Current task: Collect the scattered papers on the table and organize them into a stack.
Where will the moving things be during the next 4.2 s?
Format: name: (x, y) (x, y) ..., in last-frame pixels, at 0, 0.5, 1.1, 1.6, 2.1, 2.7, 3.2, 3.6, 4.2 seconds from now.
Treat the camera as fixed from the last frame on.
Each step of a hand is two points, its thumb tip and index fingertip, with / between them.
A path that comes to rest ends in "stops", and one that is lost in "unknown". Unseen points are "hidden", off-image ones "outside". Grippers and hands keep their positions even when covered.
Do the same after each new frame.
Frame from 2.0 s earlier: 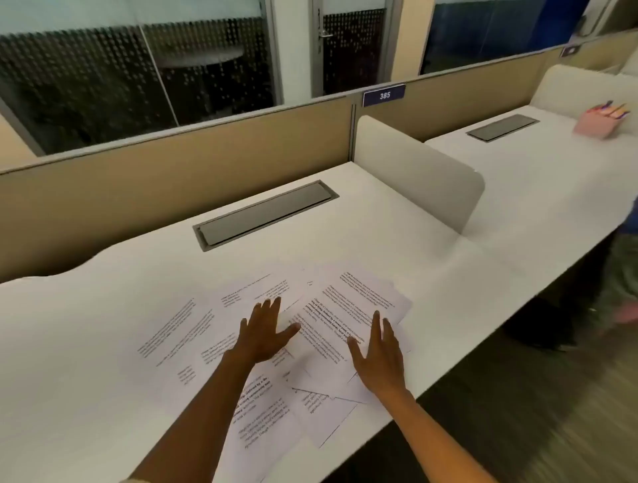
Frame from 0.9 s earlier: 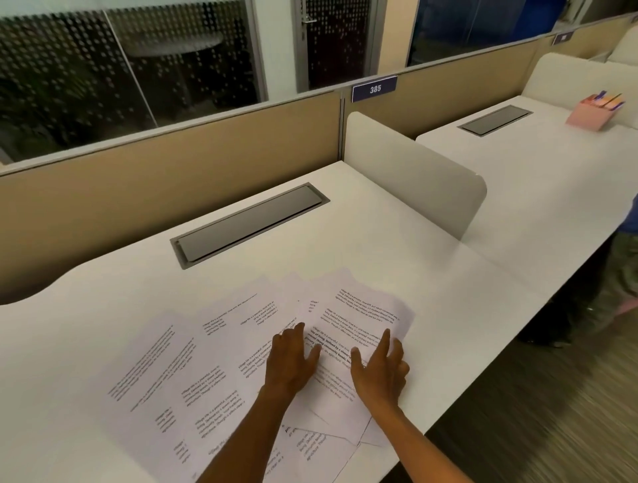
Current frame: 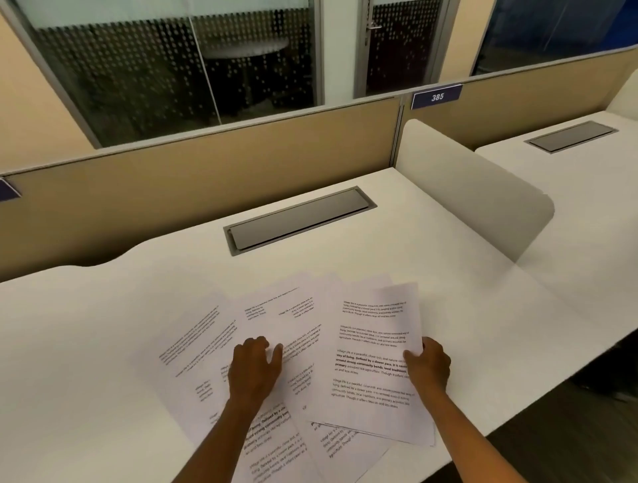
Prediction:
stack of printed white papers: (372, 361) (357, 359) (331, 386) (326, 389) (328, 390) (327, 392) (355, 369) (384, 347) (383, 346)
left hand: (280, 345)/(268, 343) (318, 336)/(291, 322) (291, 364)/(275, 364) (294, 366)/(275, 364) (299, 366)/(275, 363) (289, 377)/(253, 370) (314, 348)/(308, 342) (352, 328)/(333, 315) (352, 326)/(332, 319)
right hand: (407, 352)/(410, 346) (388, 345)/(390, 330) (345, 352)/(354, 331) (334, 357)/(349, 334) (332, 351)/(349, 330) (335, 352)/(347, 332) (378, 331)/(378, 330) (405, 318)/(409, 319) (394, 315)/(406, 310)

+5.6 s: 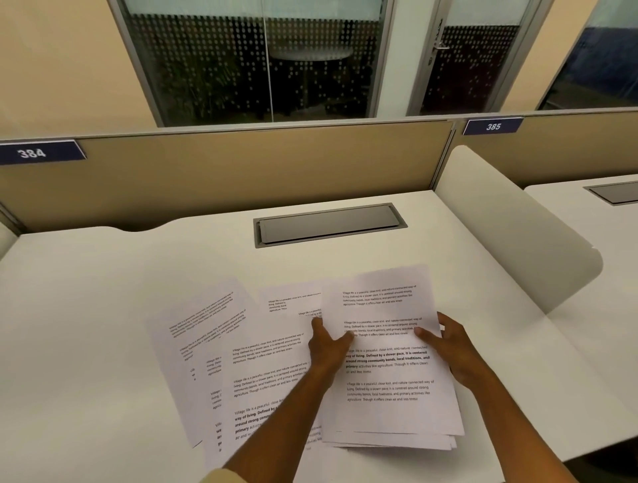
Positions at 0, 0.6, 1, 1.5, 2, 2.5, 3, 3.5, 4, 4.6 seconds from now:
stack of printed white papers: (387, 356) (332, 364) (291, 379) (269, 397) (261, 397) (253, 400) (245, 405) (257, 381) (312, 368) (346, 359)
left hand: (353, 332)/(328, 318) (290, 345)/(284, 341) (252, 354)/(244, 350) (226, 374)/(215, 366) (222, 373)/(213, 365) (218, 366)/(183, 362) (226, 392)/(214, 374) (232, 369)/(230, 352) (282, 357)/(280, 341) (319, 352)/(305, 340)
right hand: (414, 330)/(416, 317) (358, 333)/(358, 323) (321, 351)/(324, 342) (294, 370)/(314, 355) (284, 368)/(302, 355) (282, 369)/(304, 353) (278, 371)/(292, 356) (296, 358)/(315, 344) (347, 343)/(351, 342) (374, 330)/(376, 329)

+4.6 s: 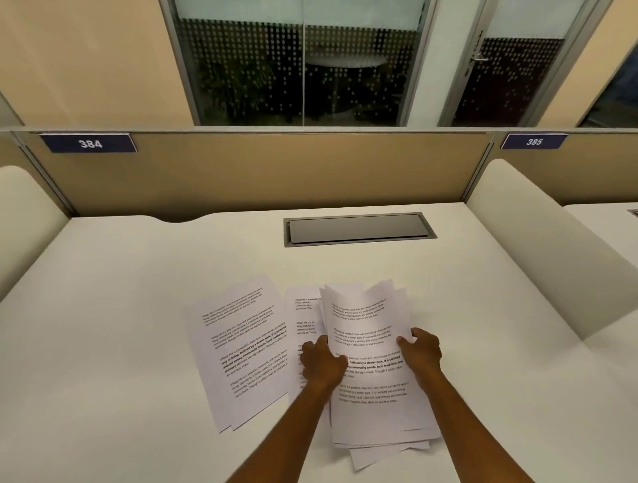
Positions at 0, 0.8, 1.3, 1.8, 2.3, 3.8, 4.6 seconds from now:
stack of printed white papers: (371, 364) (377, 363) (372, 362) (371, 365) (367, 357) (333, 353) (288, 342)
left hand: (345, 355)/(330, 341) (356, 352)/(331, 337) (353, 346)/(337, 338) (345, 353)/(323, 337) (334, 340)/(311, 332) (310, 326)/(297, 326) (251, 336)/(250, 328)
right hand: (400, 338)/(402, 337) (387, 335)/(398, 326) (392, 349)/(398, 332) (392, 357)/(398, 344) (393, 350)/(396, 332) (352, 336)/(363, 321) (317, 319)/(318, 312)

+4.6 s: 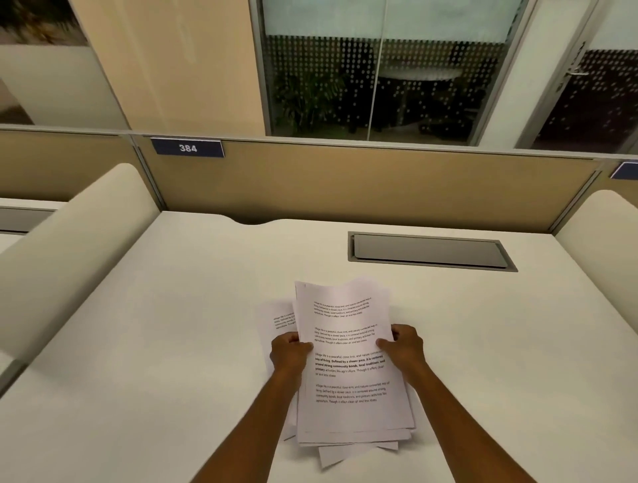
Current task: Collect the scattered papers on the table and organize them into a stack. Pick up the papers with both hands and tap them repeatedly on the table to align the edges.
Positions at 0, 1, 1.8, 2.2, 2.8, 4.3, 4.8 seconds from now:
stack of printed white papers: (348, 362) (310, 364) (325, 371) (348, 333) (370, 284) (367, 286) (368, 307)
left hand: (312, 348)/(312, 340) (284, 343)/(270, 334) (290, 352)/(274, 335) (310, 310)/(308, 302) (324, 282)/(321, 275) (322, 282)/(324, 274) (339, 296)/(327, 284)
right hand: (379, 343)/(380, 335) (322, 338)/(340, 326) (351, 356)/(356, 349) (380, 315)/(384, 307) (406, 290)/(410, 284) (398, 297)/(408, 284) (400, 306)/(413, 293)

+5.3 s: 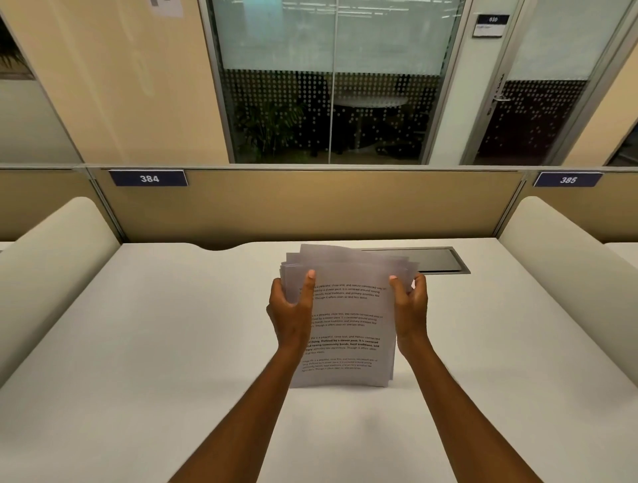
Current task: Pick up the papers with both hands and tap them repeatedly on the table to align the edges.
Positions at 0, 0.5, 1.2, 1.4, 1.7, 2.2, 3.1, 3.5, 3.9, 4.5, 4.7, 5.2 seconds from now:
stack of printed white papers: (346, 319) (349, 322) (349, 327) (348, 328) (346, 327) (345, 326) (343, 302) (342, 323) (340, 316) (345, 312) (350, 299) (337, 290)
left hand: (310, 274)/(301, 279) (302, 252)/(305, 279) (296, 259)/(290, 270) (290, 265)/(294, 275) (289, 259)/(298, 277) (316, 281)/(305, 284) (311, 299)/(296, 286) (310, 332)/(302, 316) (307, 324)/(301, 312) (311, 318)/(308, 307) (311, 297)/(313, 291) (307, 266)/(311, 265)
right hand: (393, 277)/(397, 271) (405, 260)/(403, 292) (401, 272)/(395, 283) (401, 272)/(395, 287) (402, 271)/(393, 287) (388, 283)/(384, 287) (370, 301)/(381, 284) (365, 330)/(377, 315) (367, 325)/(377, 308) (370, 328)/(380, 312) (383, 307)/(394, 295) (396, 294)/(403, 281)

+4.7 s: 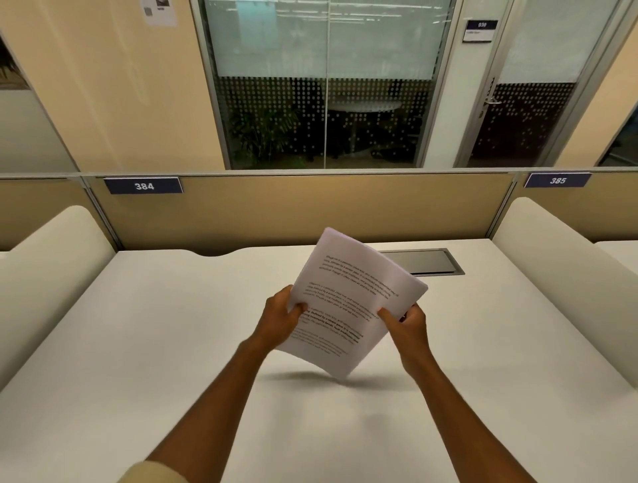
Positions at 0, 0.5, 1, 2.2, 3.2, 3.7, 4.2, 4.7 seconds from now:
stack of printed white papers: (344, 302) (331, 293) (345, 301) (334, 324) (333, 327) (329, 296) (330, 296) (337, 305)
left hand: (305, 300)/(307, 295) (301, 270)/(305, 269) (312, 278)/(305, 276) (278, 325)/(275, 317) (283, 334)/(279, 321) (281, 270)/(281, 263) (311, 252)/(315, 247) (324, 261)/(314, 248)
right hand: (377, 309)/(388, 297) (389, 296)/(395, 283) (389, 283)/(391, 277) (384, 329)/(391, 314) (380, 339)/(387, 322) (391, 309)/(398, 301) (369, 290)/(371, 282) (367, 288)/(366, 280)

